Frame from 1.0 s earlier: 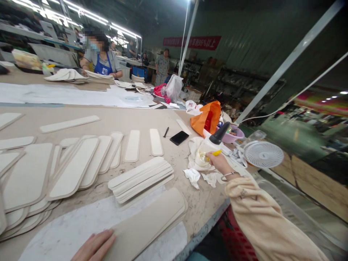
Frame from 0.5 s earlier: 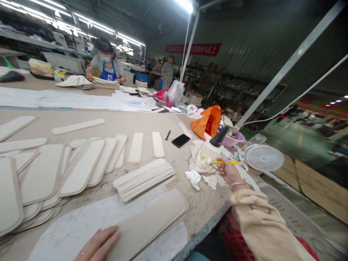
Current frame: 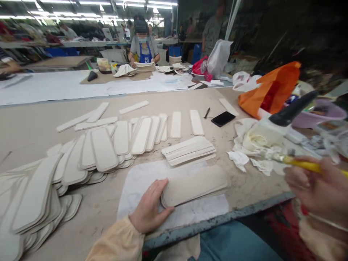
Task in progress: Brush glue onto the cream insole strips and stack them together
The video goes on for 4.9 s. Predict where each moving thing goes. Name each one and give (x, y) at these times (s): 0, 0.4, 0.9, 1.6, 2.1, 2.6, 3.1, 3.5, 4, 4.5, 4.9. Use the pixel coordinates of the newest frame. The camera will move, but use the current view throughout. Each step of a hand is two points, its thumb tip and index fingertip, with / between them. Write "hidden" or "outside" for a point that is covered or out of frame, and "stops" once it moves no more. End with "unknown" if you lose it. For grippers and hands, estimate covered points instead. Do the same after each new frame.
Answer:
yellow-handled glue brush: (253, 168) (208, 194) (198, 192) (245, 178) (201, 200) (218, 193) (247, 183) (251, 183) (257, 188) (229, 192) (191, 199)

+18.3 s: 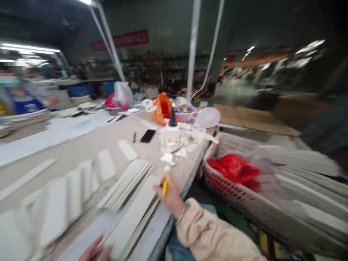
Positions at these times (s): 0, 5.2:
yellow-handled glue brush: (165, 184) (176, 173)
wide beige insole base strip: (136, 219) (164, 222)
narrow cream insole strip: (132, 216) (162, 221)
right hand: (154, 192)/(159, 188) (165, 179)/(173, 176)

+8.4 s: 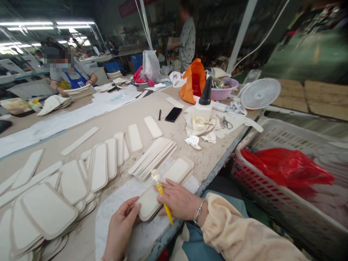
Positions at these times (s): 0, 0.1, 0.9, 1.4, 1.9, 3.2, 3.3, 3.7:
yellow-handled glue brush: (163, 196) (168, 189) (187, 169) (192, 178) (189, 178) (193, 169) (191, 171) (198, 168)
wide beige insole base strip: (166, 187) (166, 187) (158, 189) (166, 184) (163, 186) (151, 184) (150, 184) (152, 186)
narrow cream insole strip: (166, 186) (165, 186) (158, 188) (166, 183) (162, 186) (151, 183) (150, 183) (152, 185)
left hand: (142, 203)/(140, 199) (142, 203)/(140, 199) (134, 196)/(132, 187) (137, 160)/(132, 149) (136, 165)/(134, 158) (111, 178)/(112, 174) (111, 181)/(111, 176) (120, 195)/(118, 191)
right hand: (158, 217)/(160, 203) (162, 209)/(163, 195) (176, 180)/(178, 172) (179, 183)/(186, 182) (178, 183)/(182, 179) (179, 177)/(186, 171) (178, 179)/(184, 170) (182, 171)/(191, 167)

